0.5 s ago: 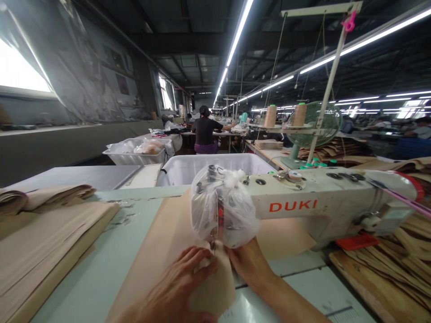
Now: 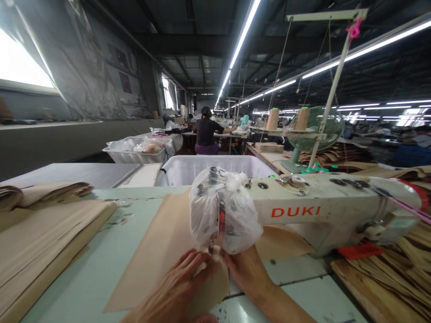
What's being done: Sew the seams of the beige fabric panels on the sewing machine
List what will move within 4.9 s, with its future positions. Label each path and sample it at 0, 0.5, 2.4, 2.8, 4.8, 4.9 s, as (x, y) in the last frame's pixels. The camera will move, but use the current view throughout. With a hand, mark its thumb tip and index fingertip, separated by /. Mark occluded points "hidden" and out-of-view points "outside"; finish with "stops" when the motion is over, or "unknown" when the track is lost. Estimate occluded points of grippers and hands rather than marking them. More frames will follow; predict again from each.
beige fabric panel with zipper: (202, 249) (198, 247) (249, 271) (251, 291) (252, 258) (252, 258)
left hand: outside/(227, 262) (216, 315)/(221, 253) (226, 311)/(230, 268) (214, 315)/(224, 272) (206, 258)/(211, 257) (205, 260)/(212, 257)

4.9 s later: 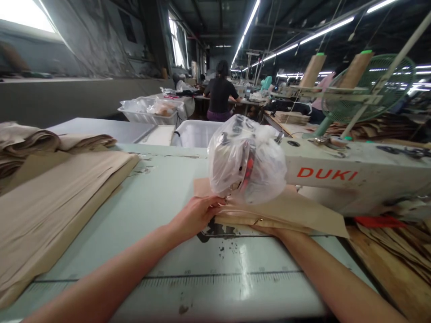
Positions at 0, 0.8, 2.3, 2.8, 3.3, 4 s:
beige fabric panel with zipper: (264, 212) (264, 211) (263, 201) (261, 203) stops
left hand: (220, 208)/(227, 207) (215, 241)/(225, 218) (222, 241)/(228, 209) (223, 241)/(230, 209) (221, 239)/(229, 212) (223, 239)/(233, 209)

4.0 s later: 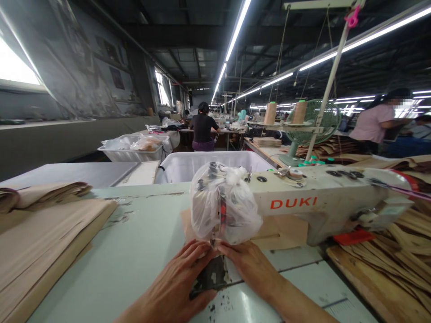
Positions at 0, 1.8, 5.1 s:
beige fabric panel with zipper: (246, 235) outside (257, 275)
left hand: (212, 294)/(220, 252) outside unknown
right hand: (225, 256)/(211, 243) outside (221, 272)/(217, 263)

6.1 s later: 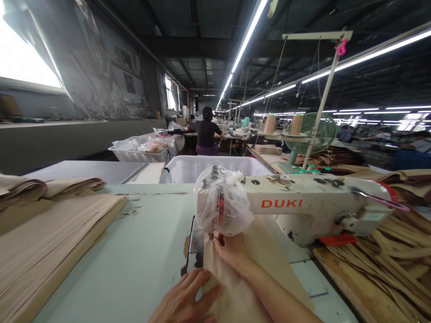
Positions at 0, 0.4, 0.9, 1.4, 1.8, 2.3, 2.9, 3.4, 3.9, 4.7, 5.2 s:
beige fabric panel with zipper: (248, 269) (251, 266) (247, 258) (240, 248) (238, 244) (239, 243) (236, 244) (232, 272) (254, 278) (255, 260) (256, 262)
right hand: (218, 240)/(216, 241) (223, 258)/(216, 249) (226, 266)/(213, 253) (225, 258)/(213, 254) (225, 253)/(211, 242) (226, 250)/(214, 238) (226, 251)/(217, 241) (229, 242)/(226, 234) (220, 259)/(215, 240) (216, 257)/(213, 237) (217, 255)/(212, 235)

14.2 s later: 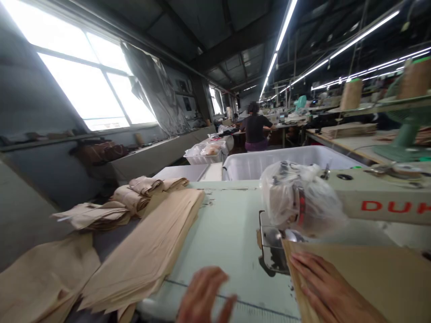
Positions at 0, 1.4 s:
beige fabric panel with zipper: (357, 283) (361, 294)

